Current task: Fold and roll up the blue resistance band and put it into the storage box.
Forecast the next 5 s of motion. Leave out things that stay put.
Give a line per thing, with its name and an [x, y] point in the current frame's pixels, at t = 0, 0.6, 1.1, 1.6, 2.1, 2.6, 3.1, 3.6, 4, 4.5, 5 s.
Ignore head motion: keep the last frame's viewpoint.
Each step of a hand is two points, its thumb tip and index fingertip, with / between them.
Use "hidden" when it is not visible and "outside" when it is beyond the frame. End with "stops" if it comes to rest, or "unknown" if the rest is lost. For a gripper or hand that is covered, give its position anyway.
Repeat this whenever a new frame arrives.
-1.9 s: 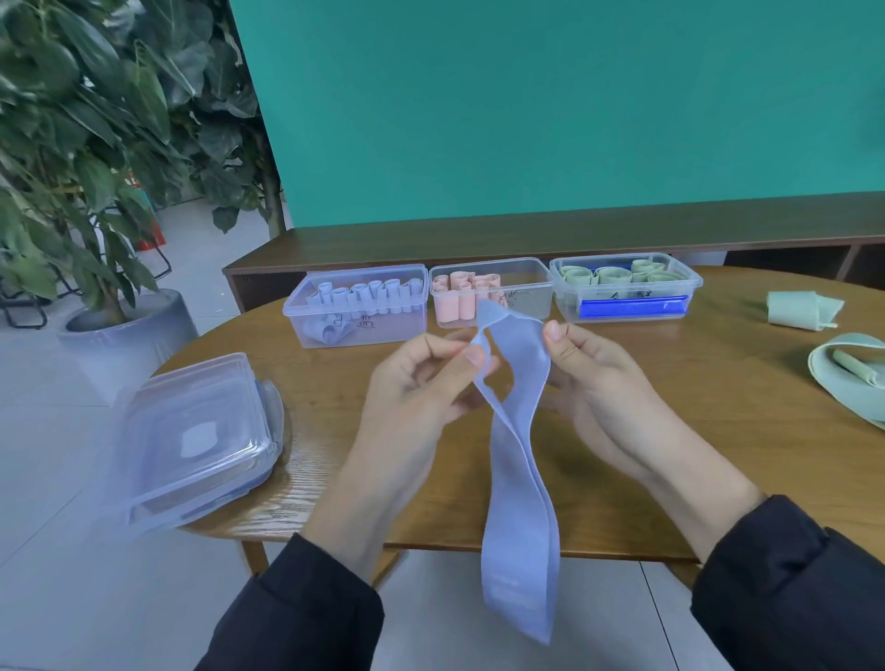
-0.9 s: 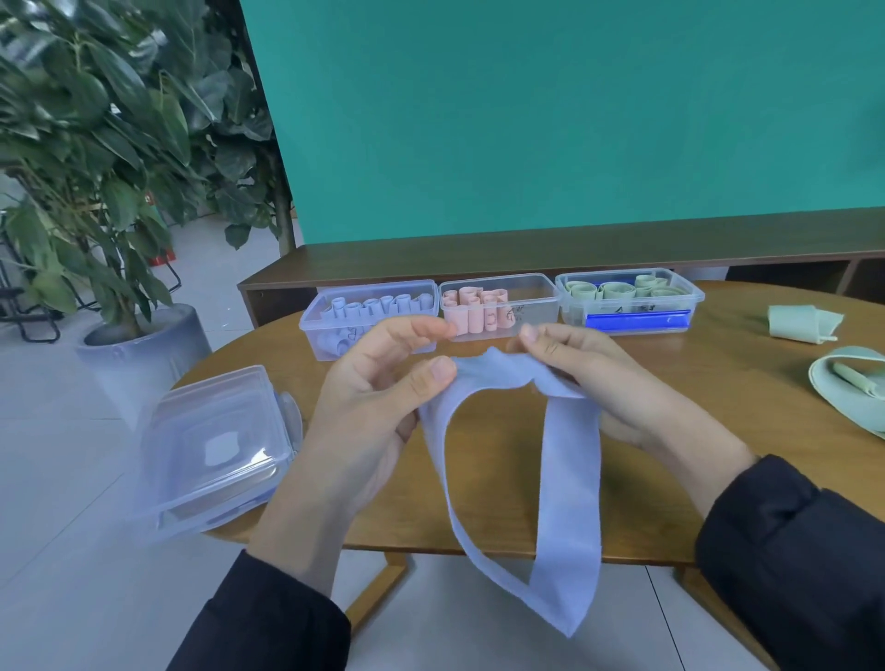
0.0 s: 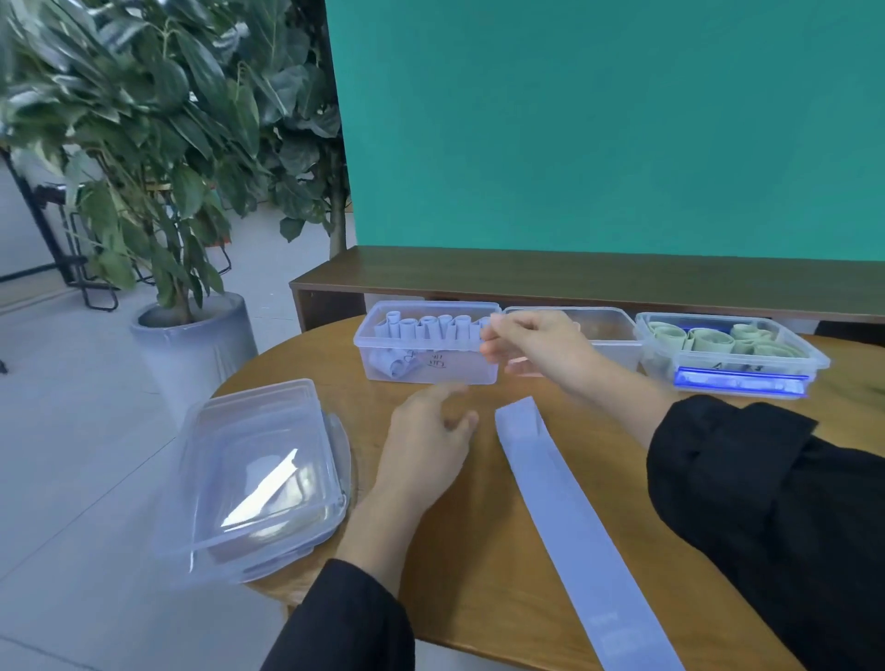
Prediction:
blue resistance band: [394, 362] [394, 362] [396, 361] [384, 299] [503, 360] [608, 468] [636, 472] [665, 448] [625, 443] [603, 446] [580, 431]
left hand: [474, 410]/[470, 381] [362, 357]/[362, 342] [357, 350]/[359, 337] [349, 344]/[351, 329] [449, 354]/[460, 364] [583, 450]/[566, 417] [599, 433]/[569, 397] [646, 447]/[645, 436] [617, 445]/[612, 419] [601, 446]/[608, 430] [587, 442]/[558, 433]
right hand: [495, 315]/[486, 339] [401, 333]/[399, 343] [388, 356]/[398, 346] [398, 295]/[412, 296] [501, 362]/[495, 371] [638, 482]/[608, 452] [648, 480]/[625, 443] [662, 456]/[670, 435] [632, 452]/[631, 430] [618, 457]/[627, 418] [617, 434]/[604, 422]

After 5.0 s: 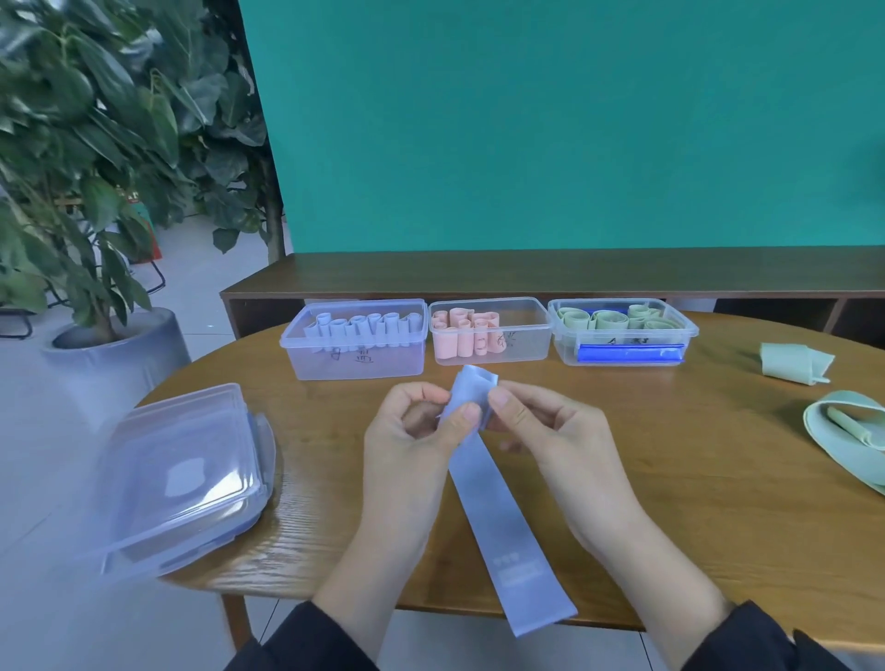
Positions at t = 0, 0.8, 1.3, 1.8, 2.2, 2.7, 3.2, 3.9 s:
blue resistance band: [501, 526] [501, 526] [501, 526] [501, 526] [501, 526] [501, 526] [501, 526] [485, 501]
blue resistance band: [469, 398] [319, 305] [313, 326] [316, 329] [314, 331] [313, 340] stops
left hand: [476, 408]/[452, 402] [310, 365]/[291, 348] [272, 343]/[258, 328] [282, 339]/[269, 328] [280, 338]/[267, 329] [278, 339]/[265, 330] [350, 361]/[342, 345] [554, 654]/[526, 587]
right hand: [497, 397]/[487, 388] [313, 302]/[323, 297] [305, 328]/[319, 326] [309, 334]/[319, 325] [305, 339]/[318, 323] [319, 332]/[323, 314] [384, 342]/[390, 337] [561, 647]/[558, 612]

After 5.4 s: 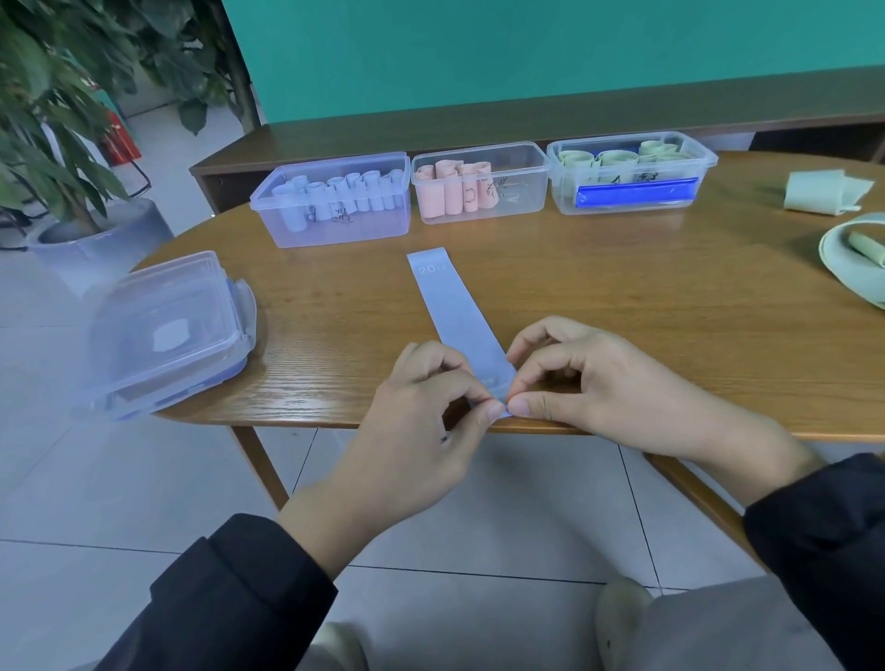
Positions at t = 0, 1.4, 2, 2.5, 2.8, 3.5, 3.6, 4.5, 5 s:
blue resistance band: [459, 325] [457, 321] [455, 316] [450, 308] [449, 301] [439, 294] [439, 293] [452, 308] [452, 300]
left hand: [490, 402]/[483, 407] [469, 363]/[469, 347] [446, 332]/[427, 300] [447, 307]/[432, 310] [436, 301]/[414, 301] [429, 275]/[414, 275] [430, 273]/[409, 282] [458, 322]/[460, 311] [442, 298]/[458, 295]
right hand: [510, 409]/[512, 408] [496, 342]/[513, 342] [481, 328]/[492, 328] [468, 294]/[489, 288] [468, 283]/[479, 286] [451, 273]/[475, 270] [451, 270]/[471, 267] [463, 315]/[454, 311] [464, 303]/[462, 304]

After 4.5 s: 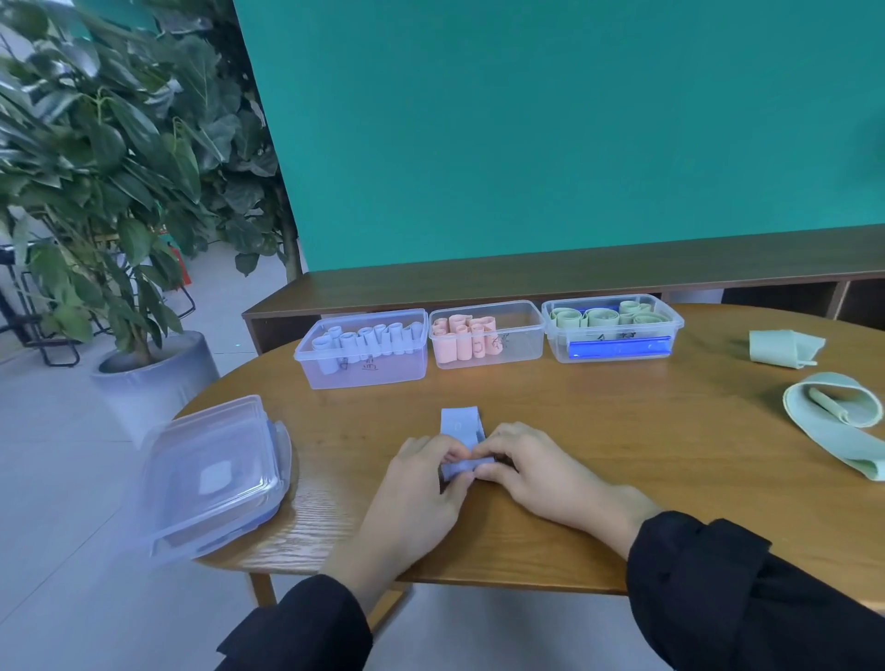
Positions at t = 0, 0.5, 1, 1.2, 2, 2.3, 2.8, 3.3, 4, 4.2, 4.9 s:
blue resistance band: [463, 443] [461, 436] [461, 430] [458, 425] [468, 412] [469, 407] [447, 384] [349, 364] [303, 388] [299, 391] [361, 316]
left hand: [468, 471]/[470, 461] [454, 448]/[468, 443] [458, 439]/[457, 425] [459, 435]/[461, 430] [460, 414]/[457, 407] [459, 410]/[458, 403] [437, 384]/[434, 361] [332, 361]/[328, 338] [287, 371]/[291, 376] [282, 372]/[289, 379] [326, 384]/[318, 374]
right hand: [473, 464]/[464, 459] [473, 453]/[471, 453] [475, 428]/[466, 417] [472, 427]/[471, 424] [484, 402]/[480, 394] [470, 416]/[472, 402] [457, 383]/[455, 379] [363, 367]/[367, 367] [291, 385]/[295, 368] [288, 389]/[297, 382] [363, 315]/[364, 309]

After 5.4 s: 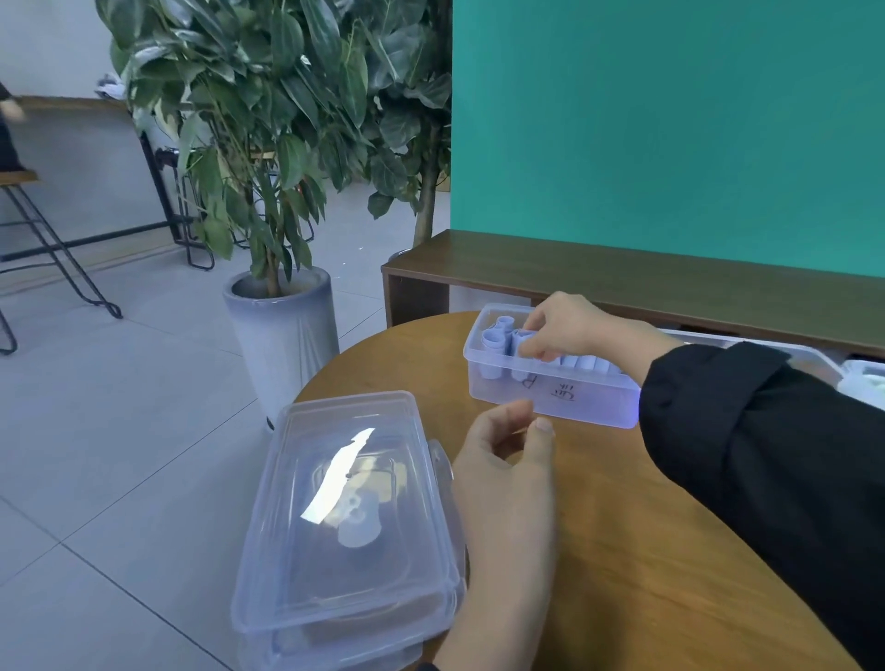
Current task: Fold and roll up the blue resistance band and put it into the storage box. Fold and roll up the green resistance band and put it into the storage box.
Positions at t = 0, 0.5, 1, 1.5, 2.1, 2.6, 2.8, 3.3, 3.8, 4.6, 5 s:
blue resistance band: [524, 353] [516, 349] [521, 352] [541, 381] stops
left hand: [540, 416]/[534, 401] [564, 423]/[552, 407] [566, 426]/[555, 410] [581, 431]/[570, 413] outside outside outside outside outside unknown
right hand: [526, 350]/[528, 342] [515, 351]/[529, 332] [526, 361]/[537, 339] [578, 338]/[594, 323] outside outside outside outside outside unknown

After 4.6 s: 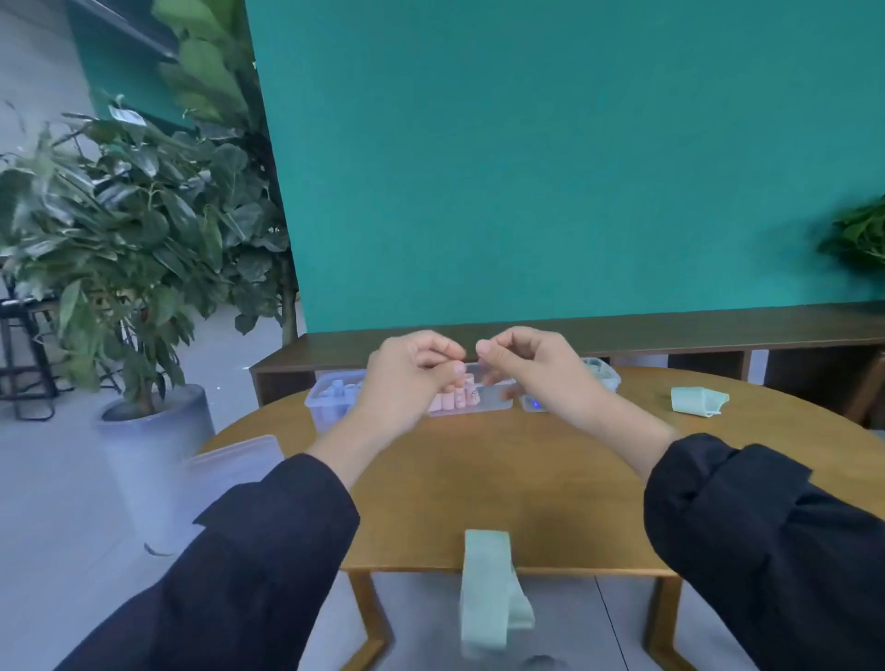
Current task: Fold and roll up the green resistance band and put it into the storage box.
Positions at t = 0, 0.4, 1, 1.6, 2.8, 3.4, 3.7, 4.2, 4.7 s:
green resistance band: [489, 592] [489, 592] [489, 592] outside [451, 669] [464, 367] [470, 349] [484, 498] [472, 482]
left hand: [457, 371]/[460, 364] [454, 499]/[458, 494] outside outside [443, 582]/[445, 584] [446, 241]/[447, 245] [457, 318]/[455, 307] [473, 507]/[474, 504] [487, 529]/[484, 529]
right hand: [480, 346]/[486, 363] [470, 487]/[475, 494] outside outside [450, 639]/[463, 633] [469, 266]/[490, 262] [480, 304]/[485, 309] [496, 505]/[501, 501] [491, 519]/[494, 521]

